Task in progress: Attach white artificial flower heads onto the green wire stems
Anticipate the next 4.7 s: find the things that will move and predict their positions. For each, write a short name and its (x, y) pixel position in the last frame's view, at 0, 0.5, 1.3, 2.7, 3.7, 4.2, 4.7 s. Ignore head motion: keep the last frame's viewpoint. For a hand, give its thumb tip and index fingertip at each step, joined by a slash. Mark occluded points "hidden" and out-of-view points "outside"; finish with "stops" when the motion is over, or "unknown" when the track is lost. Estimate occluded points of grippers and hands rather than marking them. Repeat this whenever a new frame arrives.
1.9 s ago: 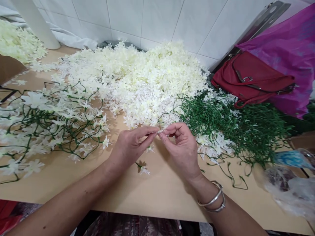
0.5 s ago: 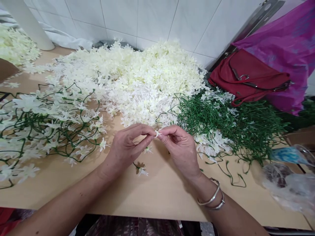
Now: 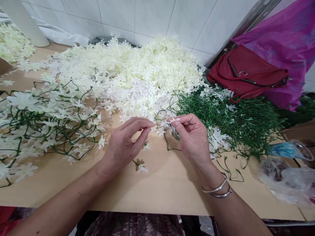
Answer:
green wire stem: (169, 148) (169, 148) (169, 148) (143, 132) (139, 139) (136, 146) (133, 143)
white flower head: (172, 121) (179, 120) (178, 119) (156, 137) (158, 134) (155, 138) (155, 137)
left hand: (147, 127)/(155, 128) (147, 131)/(152, 131) (100, 115)/(106, 91) (152, 133)/(155, 128) (149, 134)/(152, 133) (152, 138)/(151, 142) (152, 135)/(150, 140)
right hand: (172, 120)/(177, 122) (178, 121)/(180, 121) (177, 118)/(179, 119) (157, 138)/(157, 136) (157, 135)/(159, 134) (154, 138)/(157, 138) (153, 136)/(156, 136)

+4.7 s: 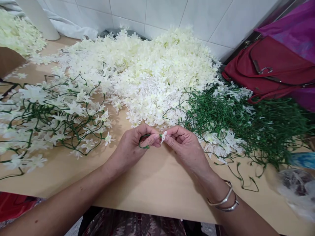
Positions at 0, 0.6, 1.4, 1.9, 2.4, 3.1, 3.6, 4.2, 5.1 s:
green wire stem: (140, 142) (142, 143) (142, 146) (143, 143) (146, 155) (146, 155) (145, 155) (135, 163) (141, 150)
white flower head: (163, 137) (162, 135) (163, 137) (168, 143) (164, 162) (165, 154) (163, 152) (149, 173) (162, 170)
left hand: (160, 135)/(158, 140) (159, 135)/(158, 139) (159, 137)/(158, 143) (157, 141)/(162, 144) (156, 136)/(156, 130) (143, 130)/(150, 124) (140, 131)/(141, 125) (129, 139)/(135, 144) (154, 135)/(152, 130)
right hand: (161, 136)/(164, 136) (161, 135)/(163, 133) (160, 137)/(163, 138) (175, 126)/(177, 127) (167, 133)/(164, 134) (169, 130)/(165, 132) (158, 126)/(154, 128) (174, 124)/(177, 125) (168, 124)/(171, 125)

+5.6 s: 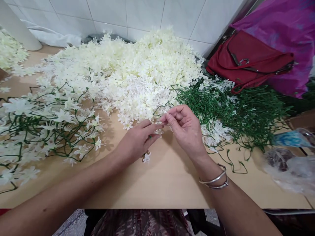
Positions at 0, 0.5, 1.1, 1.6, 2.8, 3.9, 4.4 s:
green wire stem: (144, 152) (138, 139) (141, 140) (142, 139) (145, 137) (136, 147) (135, 147)
white flower head: (147, 158) (146, 150) (151, 152) (151, 152) (156, 146) (139, 155) (139, 155)
white flower head: (163, 119) (152, 120) (155, 121) (156, 120) (158, 121) (157, 123) (157, 125)
left hand: (158, 134)/(163, 131) (148, 117)/(148, 116) (154, 122)/(154, 120) (155, 122)/(153, 122) (151, 119)/(154, 131) (152, 124)/(154, 134) (152, 126)/(152, 138)
right hand: (165, 114)/(169, 116) (155, 125)/(158, 127) (156, 124)/(159, 127) (156, 122)/(160, 123) (159, 120)/(160, 121) (155, 124)/(158, 123) (154, 125)/(157, 126)

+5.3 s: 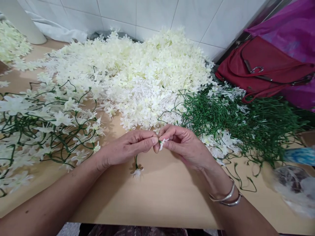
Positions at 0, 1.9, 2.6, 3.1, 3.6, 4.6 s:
green wire stem: (136, 157) (143, 158) hidden hidden hidden hidden
green wire stem: hidden hidden (165, 124) (168, 128) (140, 154) (147, 144)
white flower head: (137, 172) (146, 172) hidden hidden hidden hidden
white flower head: (163, 143) (163, 130) hidden hidden hidden hidden
left hand: (159, 141)/(156, 155) (162, 135)/(157, 148) unknown
right hand: (161, 145)/(163, 141) (162, 134)/(163, 132) (164, 124)/(158, 124) (170, 127)/(165, 126) (161, 130)/(156, 124) (161, 133)/(167, 129)

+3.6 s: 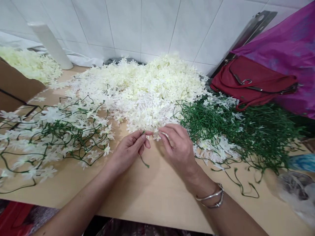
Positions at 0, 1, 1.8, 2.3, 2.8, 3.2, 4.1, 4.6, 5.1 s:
green wire stem: (142, 154) (148, 145) (146, 155) (145, 158) (148, 147) (141, 147) (139, 153) (133, 154) (127, 151)
white flower head: hidden hidden hidden hidden (166, 131) (158, 136) (156, 135) (156, 135) (164, 131)
left hand: (150, 135)/(152, 136) (153, 135)/(152, 136) (154, 137)/(152, 139) (155, 138)/(152, 141) (152, 144)/(155, 140) (151, 134)/(148, 135) (160, 139)/(155, 138) (155, 137)/(154, 136) (149, 132)/(150, 132)
right hand: (160, 133)/(156, 129) (160, 135)/(164, 132) (160, 138)/(157, 139) (160, 138)/(158, 140) (169, 130)/(168, 125) (161, 136)/(162, 135) (157, 138)/(161, 133) (158, 136)/(157, 136) (164, 129)/(167, 132)

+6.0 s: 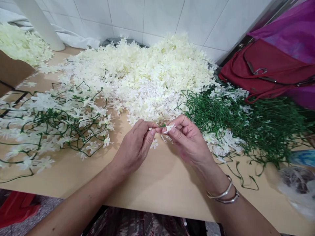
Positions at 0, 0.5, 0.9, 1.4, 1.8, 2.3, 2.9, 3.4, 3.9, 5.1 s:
green wire stem: (158, 127) (150, 148) (148, 149) (149, 152) (149, 152) (149, 151) (149, 152) (151, 149) (122, 109) (150, 126)
white flower head: (168, 129) (165, 131) (163, 131) (159, 134) (158, 134) (157, 133) (161, 133) (157, 127) hidden hidden
white flower head: (154, 144) (154, 144) (154, 144) (154, 144) (154, 144) (154, 144) (154, 144) (154, 144) (157, 144) (159, 132)
left hand: (152, 131)/(158, 131) (155, 126)/(155, 129) (156, 126)/(153, 133) (158, 131)/(156, 136) (157, 132)/(155, 138) (157, 132)/(155, 137) (158, 131)/(155, 138) (153, 125)/(151, 132) (132, 120)/(141, 113) (154, 134)/(161, 129)
right hand: (168, 127)/(172, 129) (164, 130)/(166, 128) (163, 130)/(164, 129) (160, 132)/(161, 133) (158, 133)/(160, 133) (156, 130)/(159, 133) (158, 130)/(160, 133) (158, 127)/(158, 127) (160, 142)/(157, 144) (158, 134)/(164, 132)

